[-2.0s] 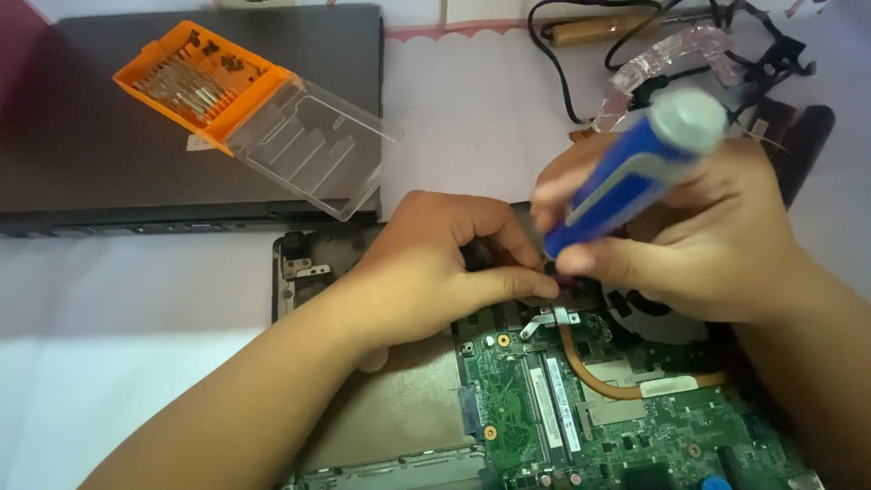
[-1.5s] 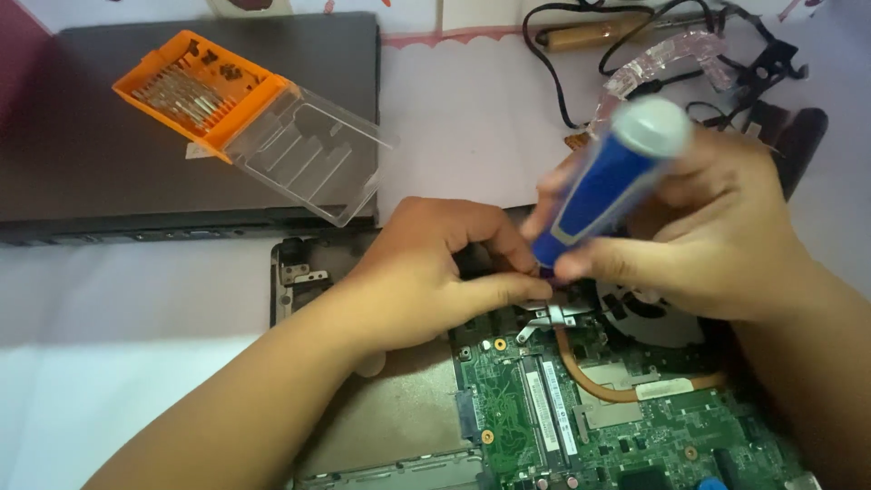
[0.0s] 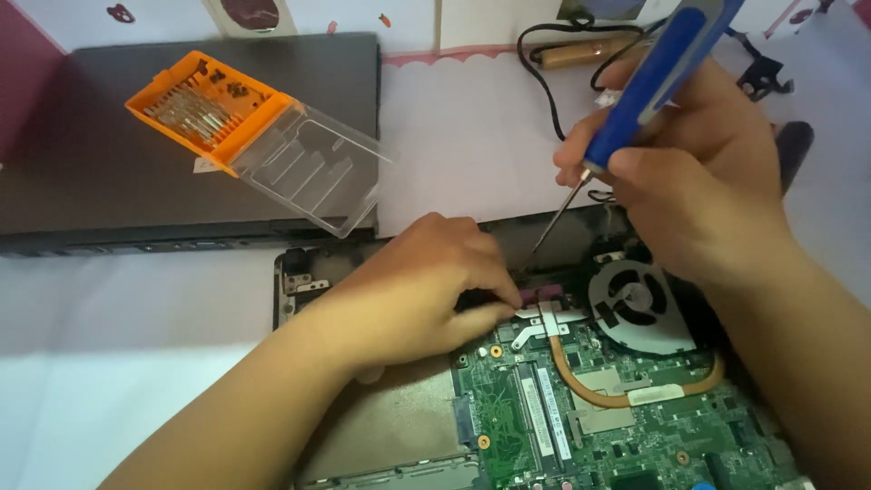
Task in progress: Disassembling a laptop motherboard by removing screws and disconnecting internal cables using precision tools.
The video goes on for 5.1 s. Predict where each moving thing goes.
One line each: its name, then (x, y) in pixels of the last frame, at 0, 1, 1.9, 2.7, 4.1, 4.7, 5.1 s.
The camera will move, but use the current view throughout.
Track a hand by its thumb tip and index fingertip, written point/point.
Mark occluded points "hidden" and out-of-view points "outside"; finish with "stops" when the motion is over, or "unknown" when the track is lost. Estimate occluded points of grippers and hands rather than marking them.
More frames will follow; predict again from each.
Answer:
blue and grey screwdriver handle: (659, 79) (599, 159) (607, 189) (600, 184) (599, 144) (603, 148) (614, 191)
long metal screwdriver bit: (558, 218) (532, 263) hidden (526, 272) (532, 254) (519, 279) hidden
left hand: (506, 312)/(518, 313) (516, 286)/(531, 277) (524, 287)/(535, 283) (535, 295)/(523, 287) (525, 286)/(536, 273) (475, 312)/(508, 303) (528, 300)/(530, 289)
right hand: (616, 153)/(605, 88) (558, 243)/(544, 179) (553, 263)/(524, 214) (556, 240)/(530, 206) (550, 222)/(545, 154) (558, 225)/(538, 161) (565, 263)/(541, 220)

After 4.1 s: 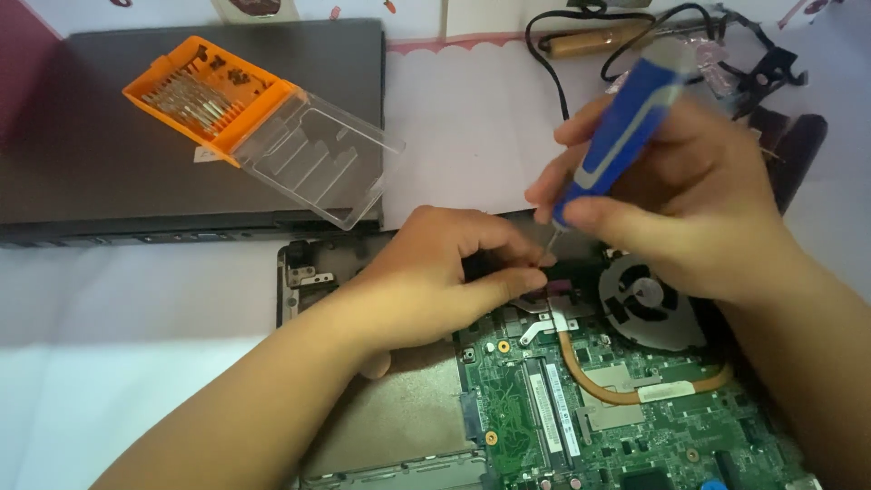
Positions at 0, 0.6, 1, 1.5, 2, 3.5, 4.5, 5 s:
blue and grey screwdriver handle: (621, 133) (625, 138) (637, 183) (627, 172) (623, 176) (628, 179) (631, 167) (620, 166)
long metal screwdriver bit: (547, 248) (533, 273) hidden hidden hidden hidden hidden (539, 264)
left hand: (538, 281)/(549, 268) (486, 306)/(518, 298) (542, 295)/(543, 284) (541, 283)/(552, 278) (550, 295)/(538, 280) (544, 290)/(540, 289) (545, 289)/(543, 286) (558, 299)/(529, 290)
right hand: (567, 214)/(564, 144) (575, 218)/(556, 151) (583, 257)/(560, 212) (580, 243)/(568, 172) (577, 247)/(543, 202) (559, 261)/(548, 205) (557, 271)/(539, 206) (551, 264)/(532, 195)

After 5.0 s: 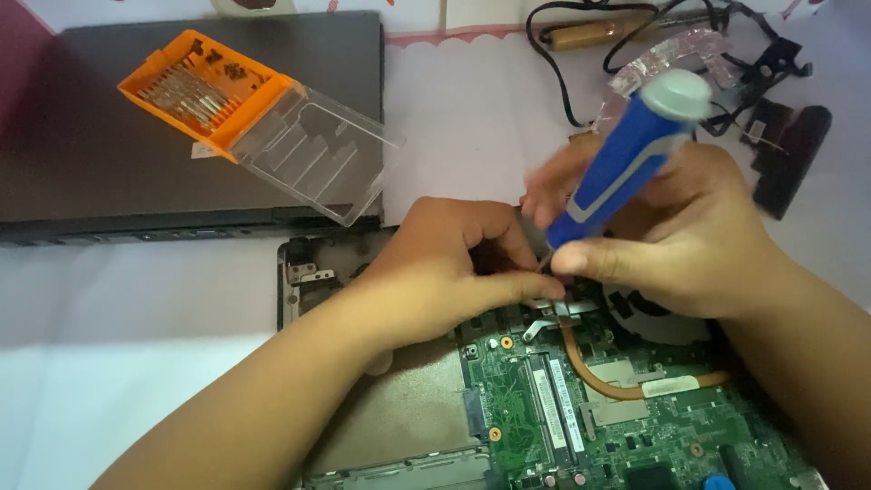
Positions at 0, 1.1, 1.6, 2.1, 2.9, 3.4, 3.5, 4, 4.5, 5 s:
blue and grey screwdriver handle: (626, 161) (616, 178) (625, 71) (625, 75) (618, 172) (628, 167) (608, 181) (595, 193) (590, 199) (597, 197)
long metal screwdriver bit: (543, 261) hidden (548, 236) (544, 250) (533, 280) hidden hidden hidden hidden hidden
left hand: (562, 296)/(532, 287) (546, 286)/(537, 274) (513, 311)/(525, 292) (510, 299)/(515, 302) (498, 255)/(535, 250) (534, 288)/(541, 285) (533, 289)/(540, 283) (546, 285)/(570, 259) (555, 286)/(538, 273) (541, 289)/(534, 278)
right hand: (555, 261)/(535, 191) (536, 234)/(499, 212) (558, 175)/(556, 141) (556, 196)/(550, 159) (541, 268)/(524, 241) (678, 120)/(649, 8) (581, 141)/(594, 55) (609, 178)/(597, 128) (604, 229)/(587, 90) (631, 241)/(622, 121)

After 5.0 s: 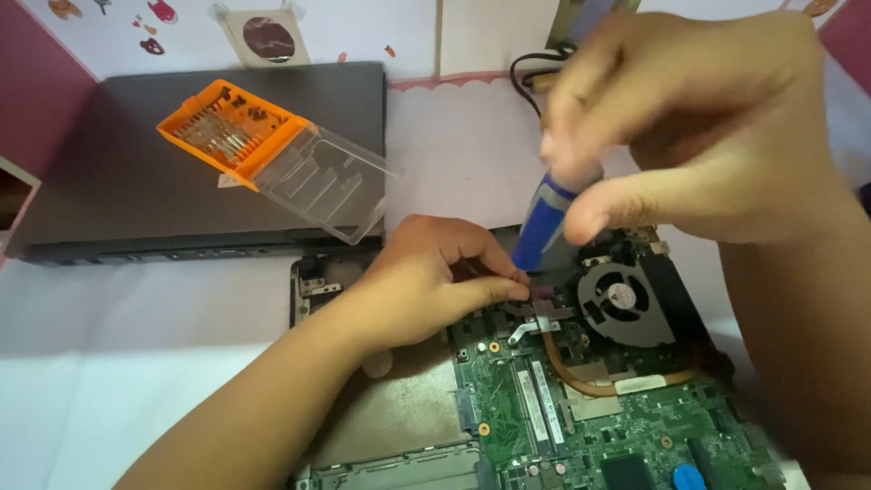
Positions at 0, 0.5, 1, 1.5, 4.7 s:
blue and grey screwdriver handle: (551, 211) (548, 193) (521, 184) (567, 211) (545, 213)
left hand: (523, 294)/(518, 285) (524, 286)/(532, 283) (531, 287)/(498, 281) (529, 294)/(541, 283) (543, 310)/(498, 293)
right hand: (579, 244)/(565, 155) (579, 155)/(539, 126) (548, 216)/(536, 158) (615, 157)/(567, 164) (532, 268)/(504, 180)

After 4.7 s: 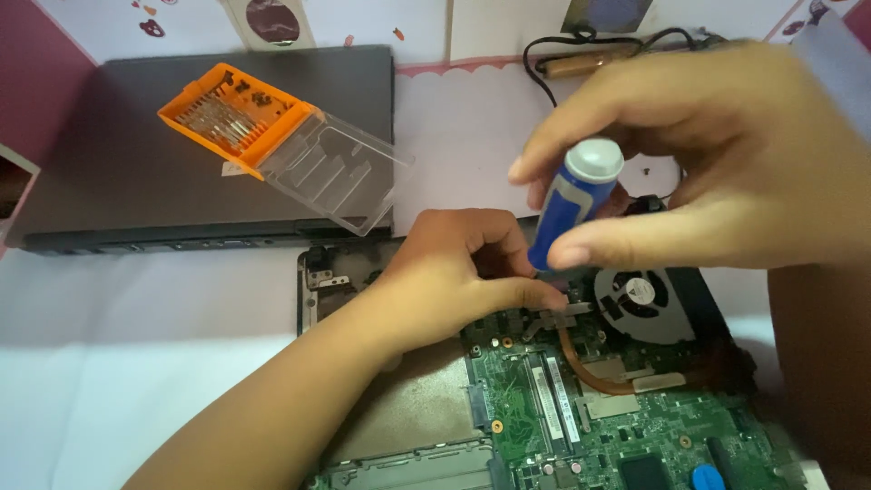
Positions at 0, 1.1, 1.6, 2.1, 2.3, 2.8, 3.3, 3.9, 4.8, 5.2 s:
blue and grey screwdriver handle: (572, 204) hidden hidden (634, 159) (666, 166) (628, 169) (617, 178) (603, 187) (617, 181) (653, 151)
long metal screwdriver bit: hidden hidden hidden hidden (572, 279) (552, 256) (547, 268) (543, 268) (559, 255) (590, 236)
left hand: (562, 306)/(515, 287) (529, 305)/(527, 282) (509, 296)/(512, 300) (498, 303)/(507, 308) (506, 300)/(521, 298) (489, 299)/(516, 304) (484, 292)/(514, 298) (487, 286)/(516, 298) (507, 305)/(523, 303) (504, 307)/(512, 315)

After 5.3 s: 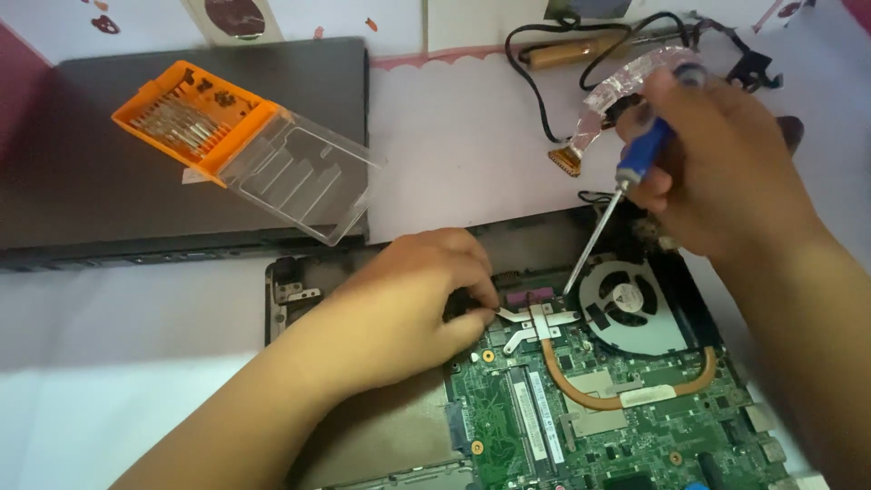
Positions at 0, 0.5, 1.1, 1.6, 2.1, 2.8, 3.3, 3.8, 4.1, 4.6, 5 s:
blue and grey screwdriver handle: (656, 131) (676, 184) (653, 193) (631, 196) (637, 191) (553, 179) stops
long metal screwdriver bit: (593, 242) (536, 239) (418, 173) (428, 187) (392, 185) (486, 240) (523, 263) (548, 279) stops
left hand: (486, 315)/(494, 313) (504, 268)/(526, 256) (423, 175)/(447, 170) (447, 189)/(471, 183) (426, 176)/(445, 172) (518, 258)/(519, 237) (498, 301)/(492, 308) (462, 328)/(463, 306) (473, 326)/(474, 316) (479, 324)/(478, 316) (472, 313)/(481, 319)
right hand: (652, 81)/(649, 108) (672, 121)/(706, 124) (648, 211)/(678, 171) (607, 225)/(666, 185) (628, 194)/(653, 178) (547, 221)/(526, 188) (523, 287)/(501, 280) (553, 290)/(535, 292) (549, 292)/(531, 293) (547, 293)/(535, 296) (548, 296)/(538, 302)

